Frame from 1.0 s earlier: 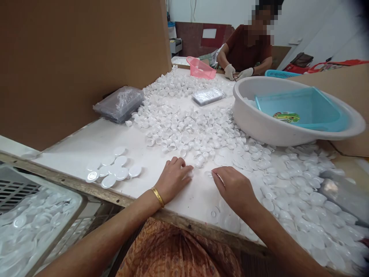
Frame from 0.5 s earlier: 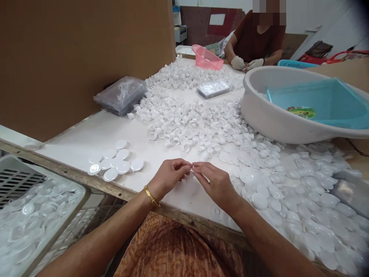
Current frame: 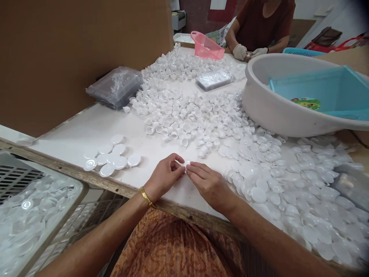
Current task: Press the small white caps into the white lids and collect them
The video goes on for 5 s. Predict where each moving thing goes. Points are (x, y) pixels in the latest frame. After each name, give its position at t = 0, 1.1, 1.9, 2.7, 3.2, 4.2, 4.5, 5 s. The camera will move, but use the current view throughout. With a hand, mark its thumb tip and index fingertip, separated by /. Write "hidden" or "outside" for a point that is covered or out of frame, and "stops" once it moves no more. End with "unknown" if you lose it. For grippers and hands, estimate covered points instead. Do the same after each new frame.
white round lid: (186, 165) hidden (128, 157) stops
white round lid: hidden hidden (237, 168) (188, 163) (183, 165) (182, 166) (179, 166) hidden
left hand: (185, 168)/(184, 165) (164, 160)/(164, 156) (205, 156)/(203, 147) (187, 162)/(186, 161) (183, 164)/(182, 162) (185, 164)/(188, 165) (182, 148)/(183, 141) (194, 147)/(198, 132)
right hand: (194, 178)/(185, 174) (170, 189)/(161, 178) (229, 170)/(228, 159) (190, 161)/(186, 157) (192, 171)/(183, 166) (188, 176)/(180, 170) (187, 177)/(178, 171) (190, 172)/(183, 153)

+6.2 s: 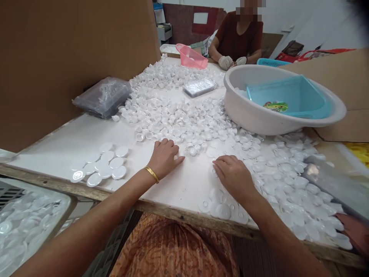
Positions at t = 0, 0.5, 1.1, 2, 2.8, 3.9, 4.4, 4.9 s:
white round lid: hidden (180, 166) (177, 168) (177, 170) hidden hidden (108, 182) (108, 182)
white round lid: hidden hidden hidden hidden hidden (214, 175) (209, 164) (186, 161)
left hand: (182, 156)/(176, 157) (175, 159)/(172, 168) (177, 166)/(174, 168) (178, 165)/(177, 162) (186, 150)/(186, 137) (146, 164)/(150, 159) (191, 156)/(189, 152) (173, 160)/(173, 166)
right hand: (216, 165)/(214, 165) (182, 163)/(180, 163) (178, 165)/(178, 165) (177, 165)/(176, 166) (177, 176)/(175, 173) (215, 175)/(211, 167) (206, 163)/(206, 163) (186, 165)/(184, 163)

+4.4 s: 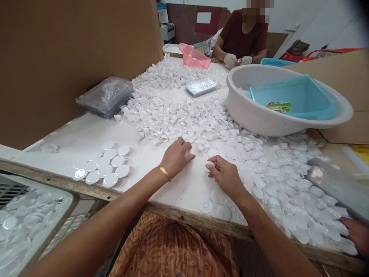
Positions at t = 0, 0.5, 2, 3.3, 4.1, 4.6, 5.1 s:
white round lid: (210, 165) (187, 162) (172, 168) (157, 171) (131, 155) stops
white round lid: hidden hidden hidden hidden (209, 161) (184, 169) (182, 166)
left hand: (192, 156)/(190, 152) (174, 161)/(174, 167) (172, 165)/(172, 165) (156, 154)/(156, 152) (176, 163)/(178, 161) (180, 163)/(181, 167) (182, 164)/(179, 168)
right hand: (207, 164)/(207, 164) (188, 165)/(185, 164) (180, 171)/(175, 165) (185, 171)/(177, 164) (209, 165)/(203, 157) (182, 174)/(178, 160) (186, 172)/(183, 168)

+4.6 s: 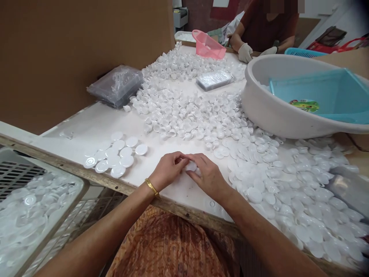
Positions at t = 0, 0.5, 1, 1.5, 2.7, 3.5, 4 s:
white round lid: (191, 165) (189, 163) hidden hidden (130, 166) stops
white round lid: hidden hidden hidden hidden (232, 159) (193, 161) (191, 157)
left hand: (187, 159)/(188, 163) (190, 160)/(186, 163) (193, 150)/(194, 144) (169, 151)/(172, 142) (184, 152)/(186, 150) (188, 158)/(186, 162) (191, 156)/(184, 163)
right hand: (189, 170)/(185, 156) (193, 169)/(190, 164) (199, 174)/(189, 167) (182, 183)/(171, 169) (219, 162)/(223, 154) (193, 166)/(191, 157) (198, 170)/(192, 159)

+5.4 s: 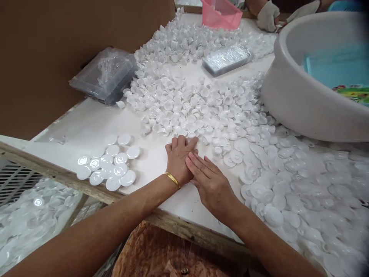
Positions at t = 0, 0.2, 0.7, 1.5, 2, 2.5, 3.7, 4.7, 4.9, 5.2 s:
white round lid: hidden hidden (184, 177) (150, 179) (126, 181) (126, 181) (126, 181) (126, 181) hidden hidden
white round lid: hidden hidden hidden hidden (231, 157) (210, 168) hidden hidden hidden (137, 176)
left hand: (196, 151)/(199, 142) (196, 150)/(196, 139) (175, 144)/(191, 145) (151, 173)/(151, 163) (210, 147)/(213, 140) (200, 177)/(199, 177) (213, 147)/(213, 137) (204, 162)/(207, 141) (164, 160)/(163, 141) (141, 149)/(143, 138)
right hand: (197, 178)/(186, 161) (195, 182)/(188, 162) (190, 191)/(187, 174) (230, 164)/(229, 156) (234, 163)/(231, 161) (217, 169)/(216, 170) (202, 177)/(199, 174) (213, 175)/(212, 153) (220, 170)/(216, 156) (222, 170)/(217, 157)

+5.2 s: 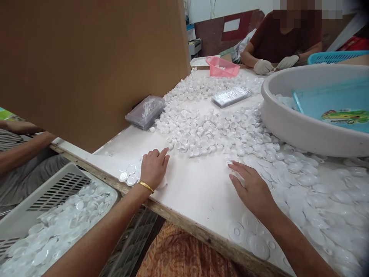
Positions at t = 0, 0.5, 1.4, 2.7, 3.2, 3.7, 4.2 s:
white round lid: (236, 232) (236, 232) (241, 233) (200, 182) (199, 182) (201, 182) (199, 187)
left hand: (169, 158)/(169, 151) (186, 150)/(184, 139) (178, 157)/(176, 148) (201, 182)/(200, 178) (199, 165)/(200, 167) (198, 165)/(199, 167) (199, 188)/(199, 181)
right hand: (233, 176)/(228, 167) (243, 169)/(239, 160) (252, 240)/(244, 228) (209, 192)/(201, 189) (206, 194)/(197, 187) (207, 187)/(201, 186) (208, 190)/(200, 183)

